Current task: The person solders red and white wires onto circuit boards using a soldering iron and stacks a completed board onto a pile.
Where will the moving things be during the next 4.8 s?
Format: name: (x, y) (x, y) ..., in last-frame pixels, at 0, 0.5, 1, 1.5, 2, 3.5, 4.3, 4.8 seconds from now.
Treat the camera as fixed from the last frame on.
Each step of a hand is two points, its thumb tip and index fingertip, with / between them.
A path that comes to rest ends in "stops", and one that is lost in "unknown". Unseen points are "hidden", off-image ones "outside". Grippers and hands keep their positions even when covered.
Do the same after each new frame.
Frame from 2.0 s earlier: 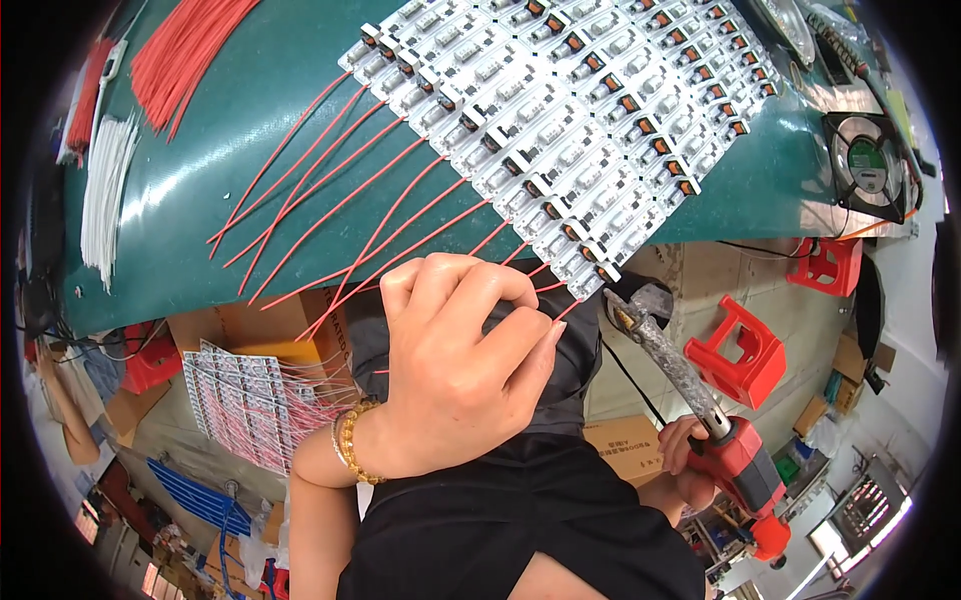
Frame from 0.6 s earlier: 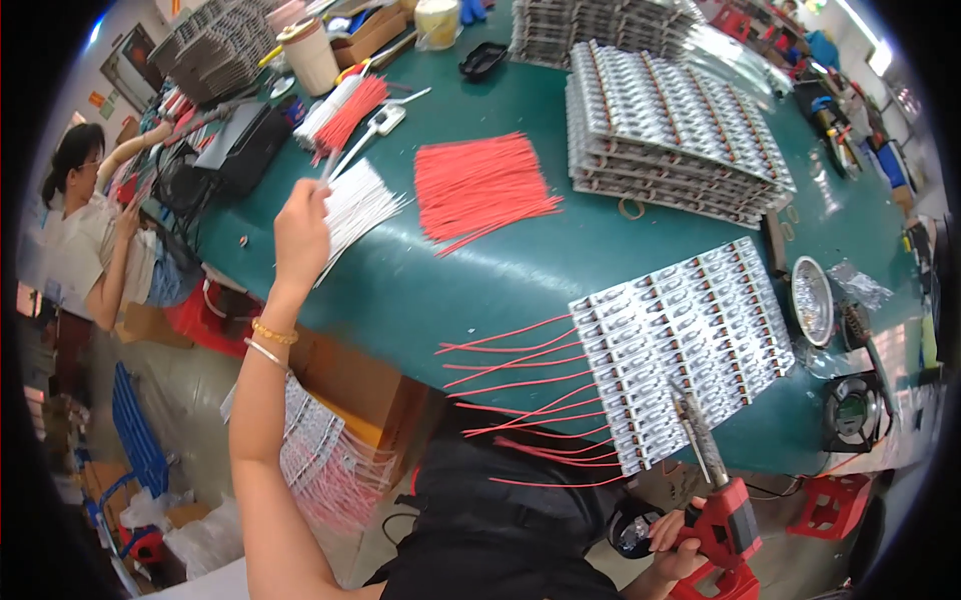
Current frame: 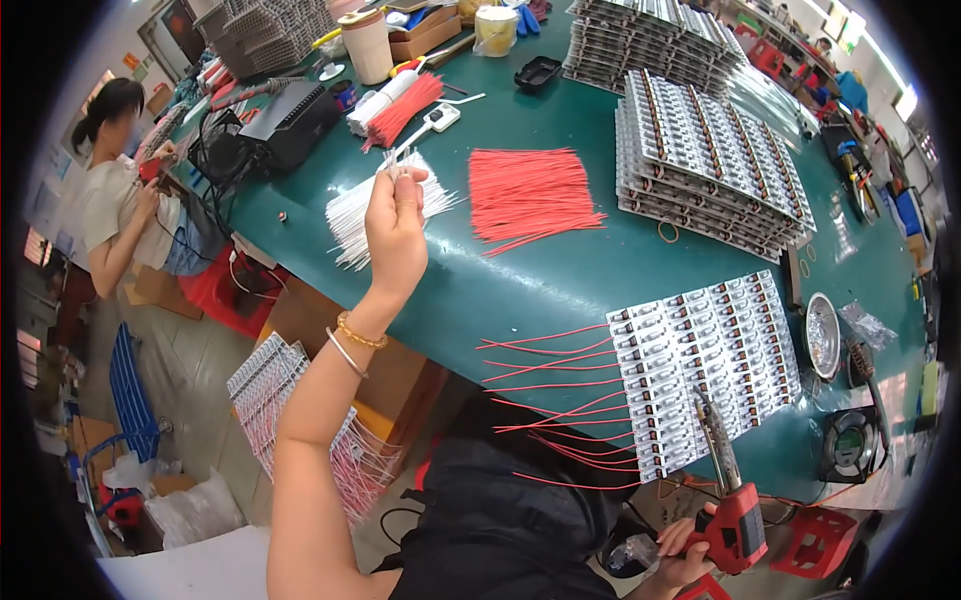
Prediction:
red and black soldering gun: (733, 507) (714, 461) (693, 445) (691, 469) (697, 463) (686, 490) (697, 481) (704, 486)
small bunch of white wires: (393, 174) (541, 289) (551, 319) (554, 320) (557, 329) (560, 345) (560, 342) (543, 319)
left hand: (409, 175)/(426, 180) (573, 290)/(556, 292) (583, 320)/(568, 319) (582, 320)/(567, 318) (584, 335)/(577, 330) (583, 349)/(579, 346) (582, 342)/(579, 337) (574, 319)/(570, 318)
right hand: (706, 548)/(715, 498) (660, 519)/(668, 494) (661, 499)/(651, 480) (641, 513)/(652, 485) (674, 513)/(661, 468) (650, 542)/(642, 521) (672, 530)/(660, 479) (678, 534)/(671, 482)

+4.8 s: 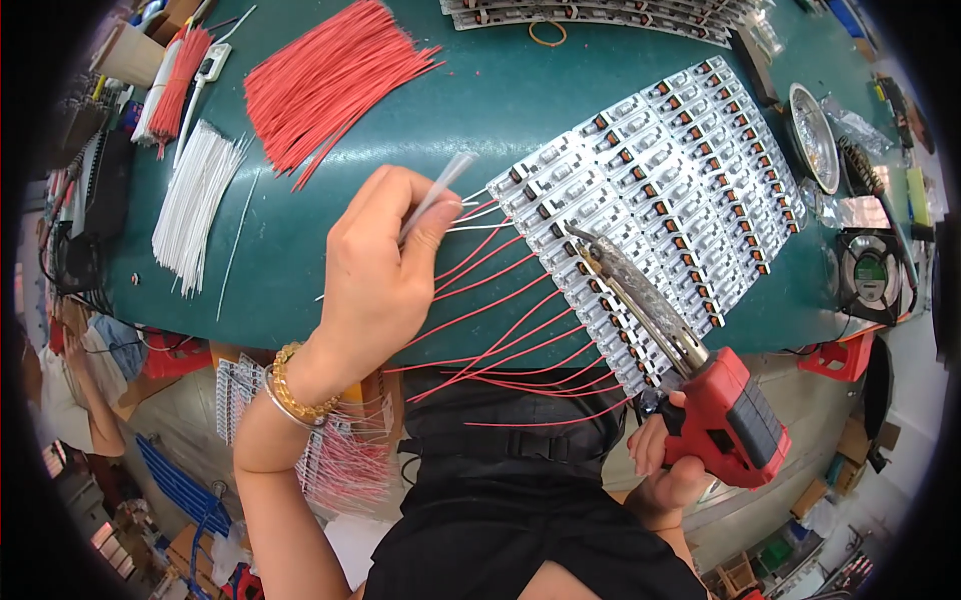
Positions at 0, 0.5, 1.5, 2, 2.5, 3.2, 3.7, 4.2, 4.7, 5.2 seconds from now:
red and black soldering gun: (716, 385) (690, 388) (720, 405) (707, 414) (712, 415) (702, 420) (719, 431) (729, 440) (708, 445) (713, 446)
small bunch of white wires: (405, 232) (463, 272) (459, 274) (472, 293) (469, 293) (478, 303) (479, 303) (477, 327) stops
left hand: (449, 212)/(444, 212) (506, 254)/(495, 248) (506, 253)/(499, 240) (507, 278)/(501, 276) (512, 275)/(503, 276) (522, 296)/(511, 290) (525, 294)/(512, 290) (537, 311)/(532, 316) stops
right hand: (693, 474)/(672, 374) (657, 461)/(633, 436) (690, 490)/(681, 383) (674, 492)/(668, 416) (671, 483)/(659, 445) (658, 487)/(662, 459) (686, 526)/(671, 420) (698, 519)/(676, 418) (645, 483)/(647, 484) (685, 518)/(658, 488)

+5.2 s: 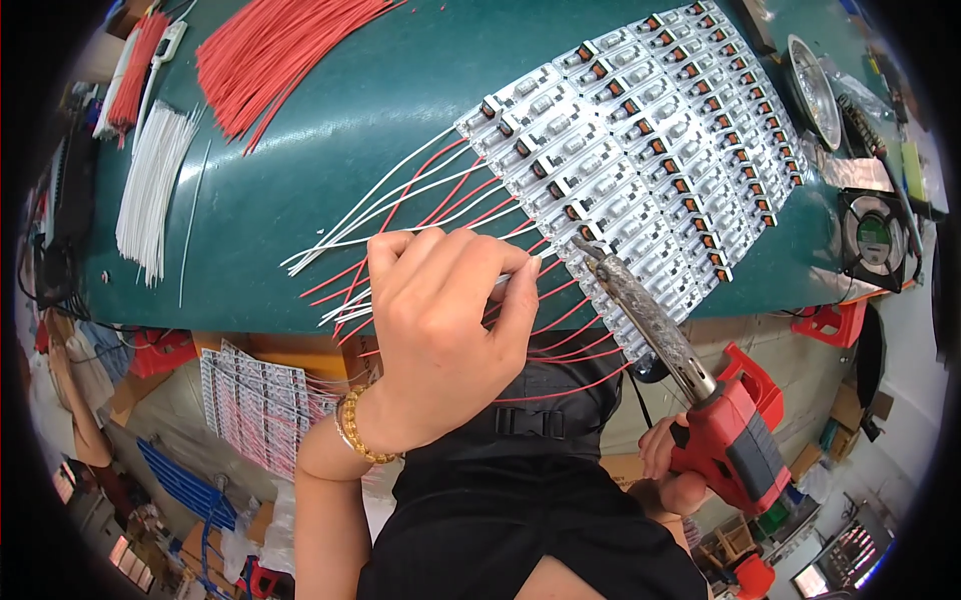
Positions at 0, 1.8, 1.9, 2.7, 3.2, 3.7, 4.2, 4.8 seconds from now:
red and black soldering gun: (722, 415) (705, 426) (701, 426) (713, 446) (715, 447) (701, 440) (727, 429) (761, 406)
small bunch of white wires: (447, 288) (462, 302) (462, 303) (478, 317) (473, 315) (469, 313) (465, 312) hidden
left hand: (520, 266)/(512, 279) (535, 277)/(523, 280) (533, 278)/(520, 282) (543, 300)/(540, 306) unknown
right hand: (695, 496)/(662, 461) (677, 500)/(653, 470) (675, 499)/(653, 472) (686, 512)/(659, 477) (669, 508)/(654, 481) (662, 500)/(650, 484) (698, 504)/(668, 437) (736, 481)/(725, 382)

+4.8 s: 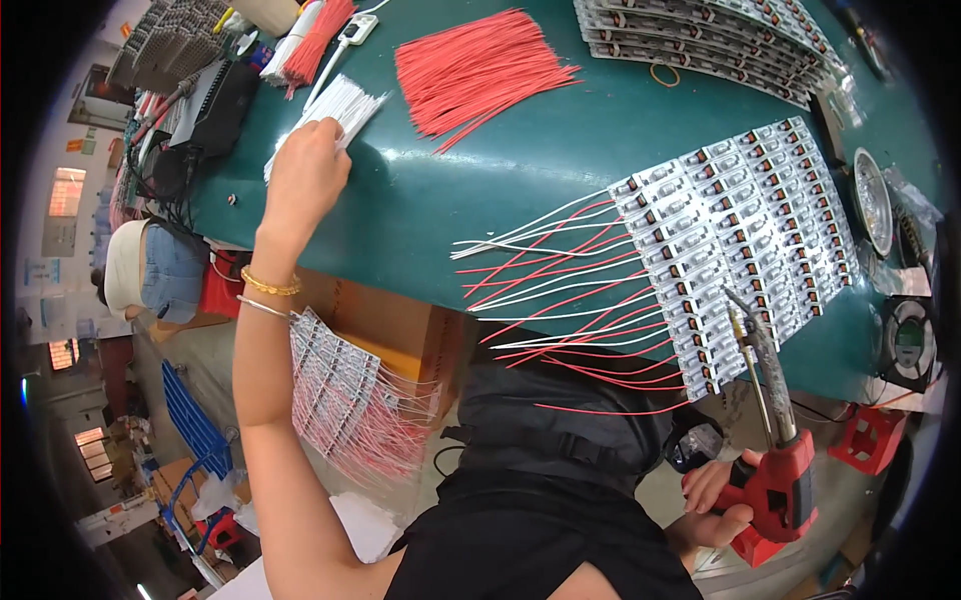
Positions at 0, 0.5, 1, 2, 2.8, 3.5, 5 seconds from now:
red and black soldering gun: (784, 463) (776, 467) (783, 465) (730, 510) (735, 512) (716, 523) (725, 524)
small bunch of white wires: (330, 132) (302, 123) (256, 125) (603, 353) (603, 354) (603, 366) (603, 368)
left hand: (337, 154)/(333, 135) (296, 122)/(296, 121) (240, 110)/(260, 95) (647, 352)/(640, 347) (650, 346)/(641, 345) (647, 367)/(642, 363) (651, 366)/(643, 364)
right hand: (751, 525)/(757, 442) (740, 523)/(740, 444) (753, 517)/(755, 450) (690, 565)/(676, 537) (686, 558)/(677, 537) (658, 570)/(669, 546) (688, 569)/(683, 534)

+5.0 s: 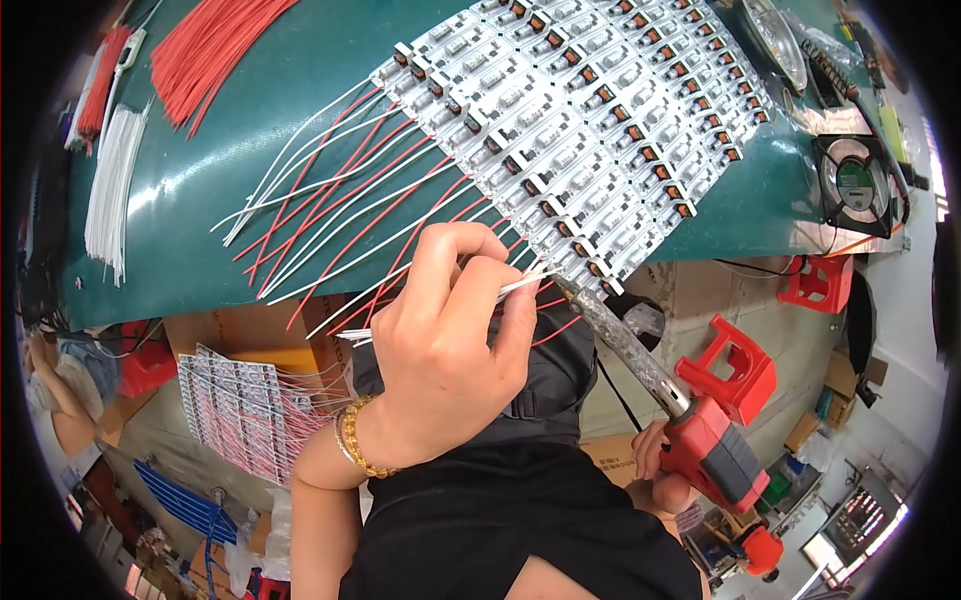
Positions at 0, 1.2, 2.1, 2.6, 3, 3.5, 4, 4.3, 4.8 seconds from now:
red and black soldering gun: (697, 430) (772, 399) (710, 451) (684, 442) (699, 443) (705, 447) (716, 454) (727, 441) (752, 394)
small bunch of white wires: (455, 306) (477, 329) (483, 316) (484, 314) (481, 315) (494, 329) (498, 328) (491, 330) (554, 276)
left hand: (522, 281)/(507, 284) (523, 321)/(512, 318) (537, 299)/(531, 296) (535, 298)/(529, 295) (535, 297)/(526, 295) (548, 317)/(551, 310) (543, 316)/(545, 311) (541, 316)/(542, 310) (590, 266)/(589, 259)
right hand: (670, 497)/(652, 450) (745, 463)/(728, 384) (678, 517)/(652, 476) (632, 504)/(637, 465) (646, 478)/(640, 474) (687, 516)/(657, 456) (673, 506)/(667, 461) (702, 505)/(683, 429) (731, 474)/(715, 371)

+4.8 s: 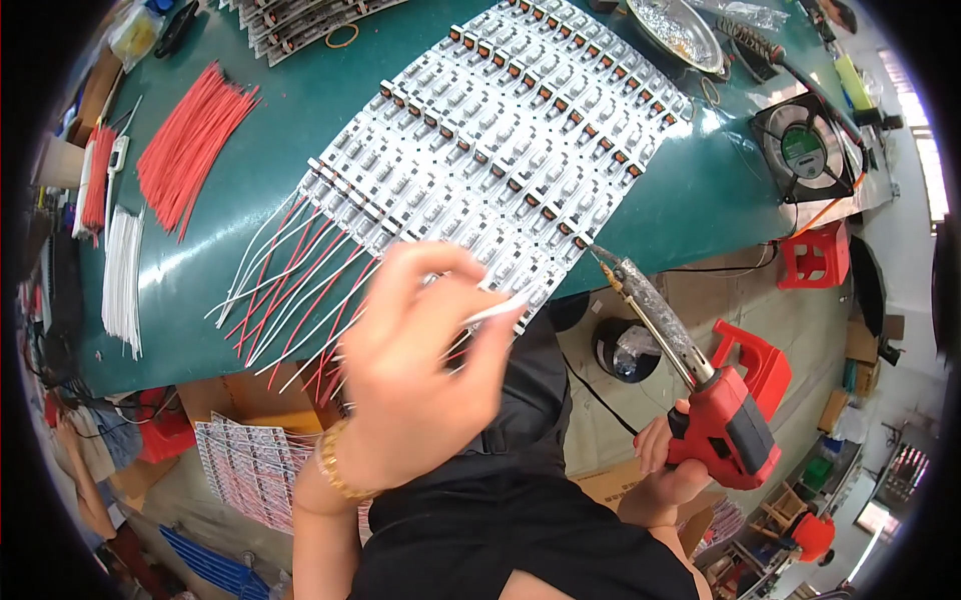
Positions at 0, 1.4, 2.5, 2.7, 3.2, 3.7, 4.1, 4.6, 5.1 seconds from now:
red and black soldering gun: (715, 400) (701, 392) (725, 381) (715, 392) (688, 407) (709, 385) (691, 382) (702, 378) (681, 367)
small bunch of white wires: (451, 328) (473, 286) (438, 278) (419, 281) (425, 277) (420, 275) (410, 261) (411, 261) (398, 254)
left hand: (486, 313)/(477, 309) (516, 267)/(510, 263) (496, 243)/(484, 237) (502, 260)/(492, 257) (506, 260)/(495, 268) (498, 253)/(490, 259) (485, 246)/(479, 251) (483, 246)/(481, 249) (466, 236)/(468, 238)
right hand: (699, 485)/(676, 384) (684, 470)/(659, 427) (709, 457)/(670, 362) (706, 482)/(663, 383) (639, 458)/(642, 455) (696, 457)/(650, 435) (665, 439)/(648, 442) (663, 444)/(644, 429) (662, 438)/(641, 425)

